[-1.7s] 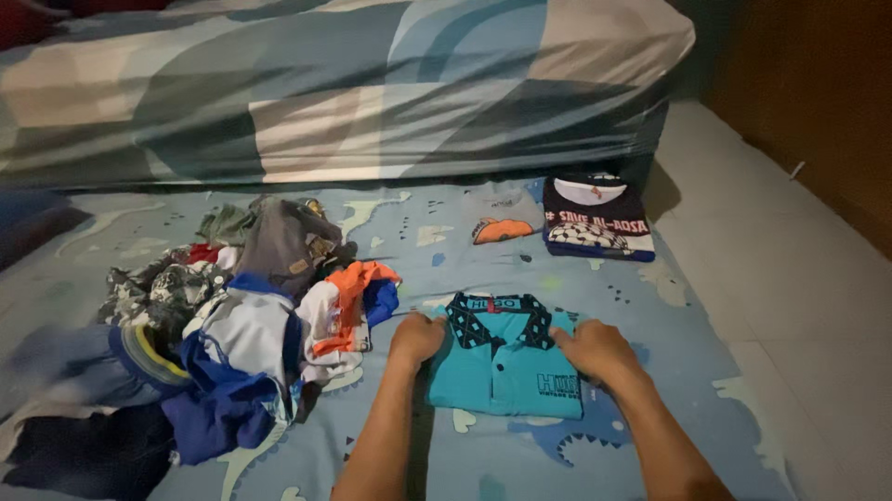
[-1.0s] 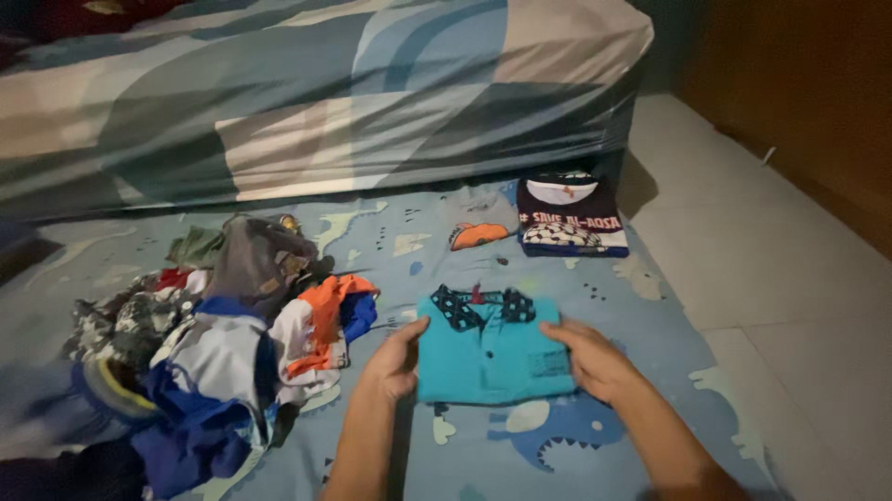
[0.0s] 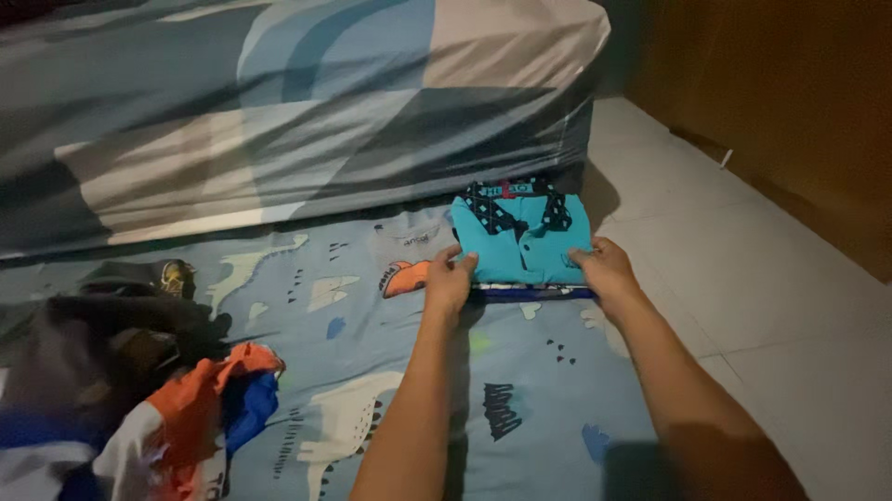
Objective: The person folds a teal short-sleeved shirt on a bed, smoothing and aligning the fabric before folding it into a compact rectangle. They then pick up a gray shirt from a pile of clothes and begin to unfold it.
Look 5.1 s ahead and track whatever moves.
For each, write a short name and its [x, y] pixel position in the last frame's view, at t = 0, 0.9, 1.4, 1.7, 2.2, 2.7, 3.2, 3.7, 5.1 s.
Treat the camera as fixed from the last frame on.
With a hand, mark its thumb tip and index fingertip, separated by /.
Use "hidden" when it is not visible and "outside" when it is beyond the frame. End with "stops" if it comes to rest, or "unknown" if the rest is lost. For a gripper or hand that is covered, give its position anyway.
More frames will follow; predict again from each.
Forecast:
gray shirt: [91, 359] [91, 359] [91, 359] [91, 359] [91, 359] [91, 359] [91, 359] [34, 429] outside
orange, white and blue shirt: [195, 417] [195, 417] [195, 417] [215, 407] [156, 470] [131, 493] [176, 455] outside outside
olive green garment: outside outside outside outside outside outside outside [5, 354] [252, 307]
left hand: [475, 256]/[464, 249] [504, 288]/[491, 259] [387, 350]/[367, 328] [257, 418]/[231, 375] [63, 465]/[57, 448] outside/[44, 444] [77, 470]/[85, 435] outside [76, 494]/[38, 473]
right hand: [568, 250]/[572, 243] [531, 284]/[538, 259] [514, 299]/[516, 296] [478, 332]/[479, 313] [198, 475]/[226, 397] [135, 459]/[149, 440] [200, 355]/[211, 318] [108, 446]/[97, 410] [245, 313]/[281, 297]

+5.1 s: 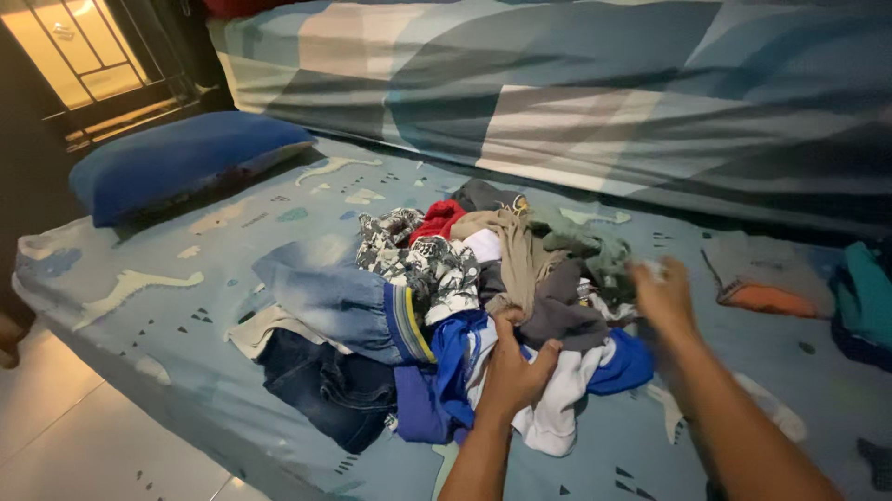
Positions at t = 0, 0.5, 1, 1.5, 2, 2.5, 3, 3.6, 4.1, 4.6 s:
gray shirt: [557, 309] [557, 309] [557, 309] [585, 320] [542, 282] [800, 409] outside outside outside outside
tan garment: [513, 253] [513, 253] [600, 242] [713, 381] [672, 389] [684, 377] [699, 363] stops
left hand: [552, 342]/[520, 314] [558, 351]/[547, 372] [581, 372]/[548, 311] [559, 355]/[548, 333] [469, 273]/[486, 264] [680, 267]/[644, 285] outside/[853, 351] outside outside outside
right hand: [633, 260]/[657, 258] [566, 292]/[578, 275] [647, 209]/[629, 198] [723, 354]/[748, 327] [657, 347]/[656, 340] [848, 322]/[801, 313] outside outside outside outside

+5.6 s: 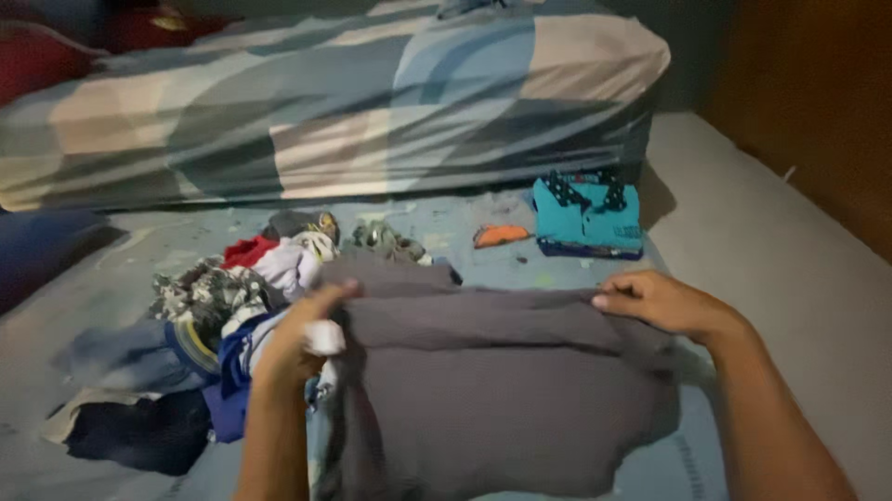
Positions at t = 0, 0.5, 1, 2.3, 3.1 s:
gray shirt: [495, 390] [544, 405] [545, 397] [542, 382] [547, 393]
left hand: [339, 286]/[339, 289] [459, 311]/[453, 293] [419, 326]/[404, 291] [456, 282]/[448, 291] [431, 318]/[422, 297]
right hand: [599, 305]/[607, 307] [612, 326]/[635, 328] [667, 307]/[663, 309] [635, 298]/[637, 304] [677, 300]/[669, 285]

